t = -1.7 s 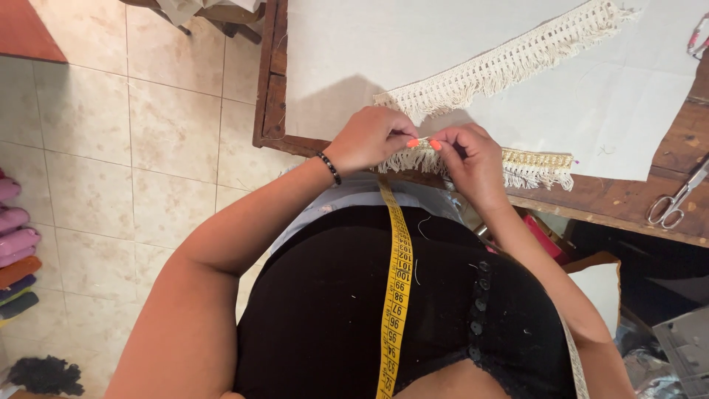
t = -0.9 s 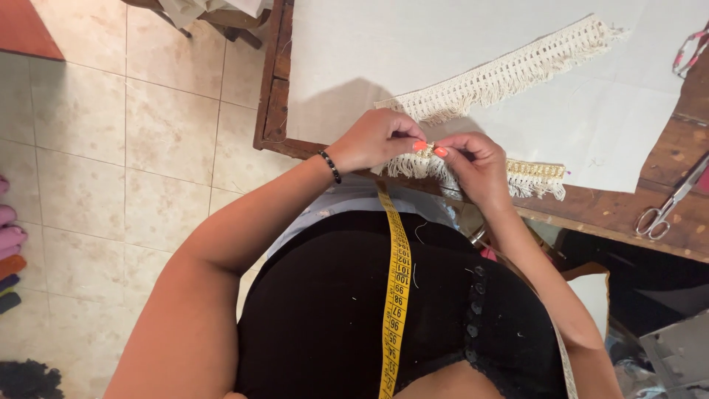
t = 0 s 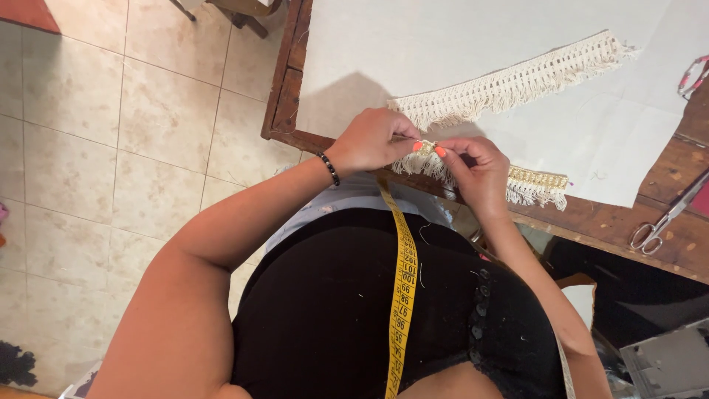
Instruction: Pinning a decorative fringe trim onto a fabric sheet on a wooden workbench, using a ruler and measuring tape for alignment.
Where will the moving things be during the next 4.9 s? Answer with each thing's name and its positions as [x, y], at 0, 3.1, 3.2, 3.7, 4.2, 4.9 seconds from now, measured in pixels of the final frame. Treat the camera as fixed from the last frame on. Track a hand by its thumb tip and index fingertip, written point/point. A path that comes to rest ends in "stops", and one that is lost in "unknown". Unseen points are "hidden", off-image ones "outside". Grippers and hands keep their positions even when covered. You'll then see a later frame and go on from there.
gold-banded cream fringe trim: [482, 174] [467, 162] [468, 162] [447, 155] stops
left hand: [417, 145]/[419, 145] [390, 127]/[372, 140] [388, 127]/[371, 141] [366, 124]/[364, 123] [373, 127]/[372, 124] [369, 124]/[371, 126]

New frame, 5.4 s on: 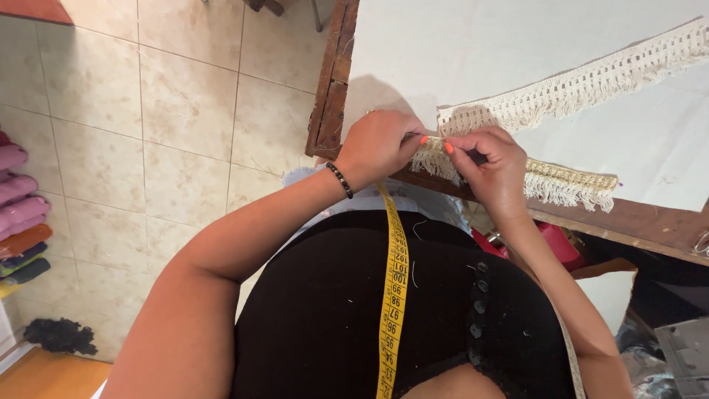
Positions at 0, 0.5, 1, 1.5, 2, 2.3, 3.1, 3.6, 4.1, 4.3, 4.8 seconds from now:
left hand: [422, 139]/[420, 142] [431, 143]/[430, 153] [424, 145]/[425, 147] [431, 144]/[434, 150] [421, 143]/[424, 138] [419, 142]/[422, 137] [421, 143]/[423, 134] [418, 145]/[426, 148] [414, 146]/[419, 143] stops

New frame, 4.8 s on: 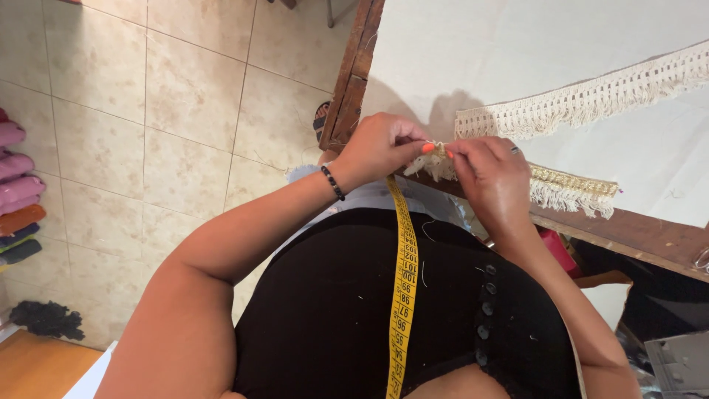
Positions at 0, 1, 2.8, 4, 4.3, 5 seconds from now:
gold-banded cream fringe trim: [516, 180] [518, 180] [498, 177] [488, 177] [489, 168] [495, 170]
left hand: [429, 149]/[431, 146] [431, 150]/[439, 145] [402, 134]/[398, 137] [395, 139]/[395, 135] [398, 129]/[388, 138] [394, 128]/[391, 124]
right hand: [453, 151]/[451, 149] [451, 151]/[454, 149] outside [471, 149]/[467, 145] outside outside

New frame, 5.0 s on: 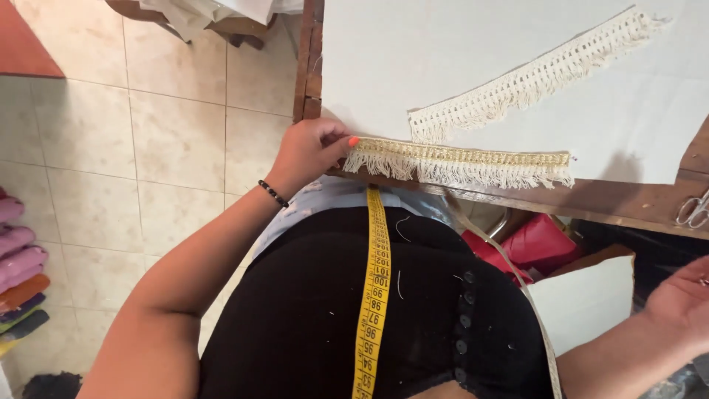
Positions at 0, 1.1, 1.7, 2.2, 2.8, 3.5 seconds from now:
right hand: outside [556, 162]/[567, 159] [559, 155]/[572, 154] [453, 149]/[447, 133] [372, 155]/[375, 148] [370, 157]/[376, 150]

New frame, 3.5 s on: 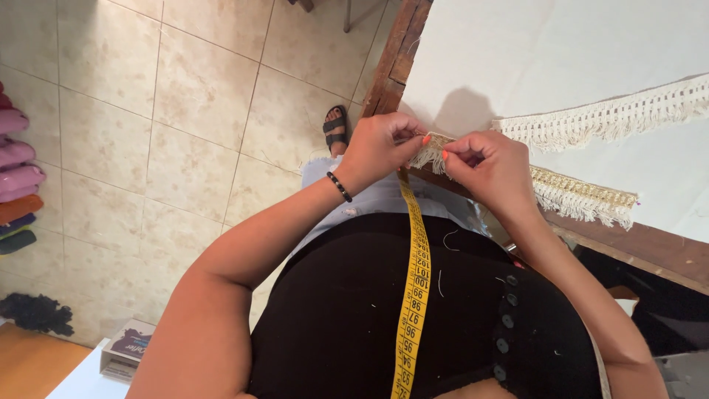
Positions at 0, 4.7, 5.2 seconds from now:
gold-banded cream fringe trim: [532, 183] [444, 114] [423, 89]
right hand: [442, 156]/[448, 150] [528, 170]/[528, 156] [489, 219]/[495, 213]

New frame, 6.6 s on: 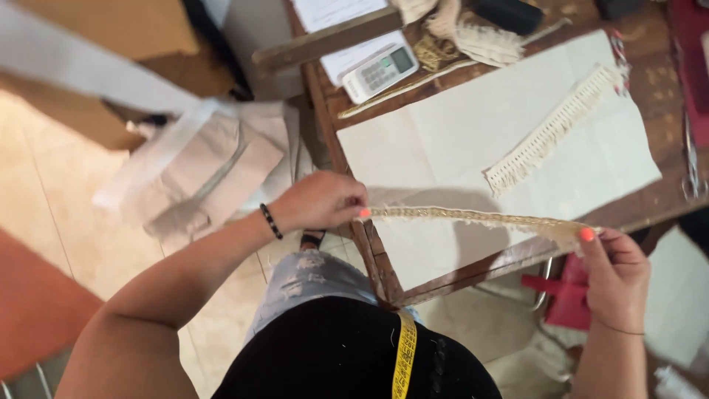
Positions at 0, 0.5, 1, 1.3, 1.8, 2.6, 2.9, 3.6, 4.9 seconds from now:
gold-banded cream fringe trim: [476, 218] [523, 183] [439, 163] [421, 165] [403, 169] [411, 193] [419, 200] stops
wooden ruler: [329, 39] [329, 39] [329, 39] [329, 39] [329, 39] [327, 40] [338, 42] [376, 35] hidden
bunched length of cream fringe: [465, 33] [465, 33] [465, 33] [465, 33] [465, 33] [465, 33] [465, 33] [455, 32] outside
black thread spool: [507, 13] [507, 13] [507, 13] [507, 13] [507, 13] [507, 13] [507, 13] [507, 13] [550, 28]
left hand: [365, 210]/[364, 213] [486, 289]/[478, 290] [477, 261]/[476, 263] [457, 260]/[462, 266] [442, 271]/[448, 276] [428, 284]/[416, 291] [413, 284]/[404, 286] [417, 95]/[410, 75] [314, 9]/[303, 24]
right hand: [586, 231]/[590, 237] [573, 112]/[583, 106] [404, 101]/[403, 91] [369, 111]/[371, 102] [361, 104]/[364, 95] [388, 19]/outside [397, 29]/outside [450, 0]/outside [552, 48]/[554, 15]

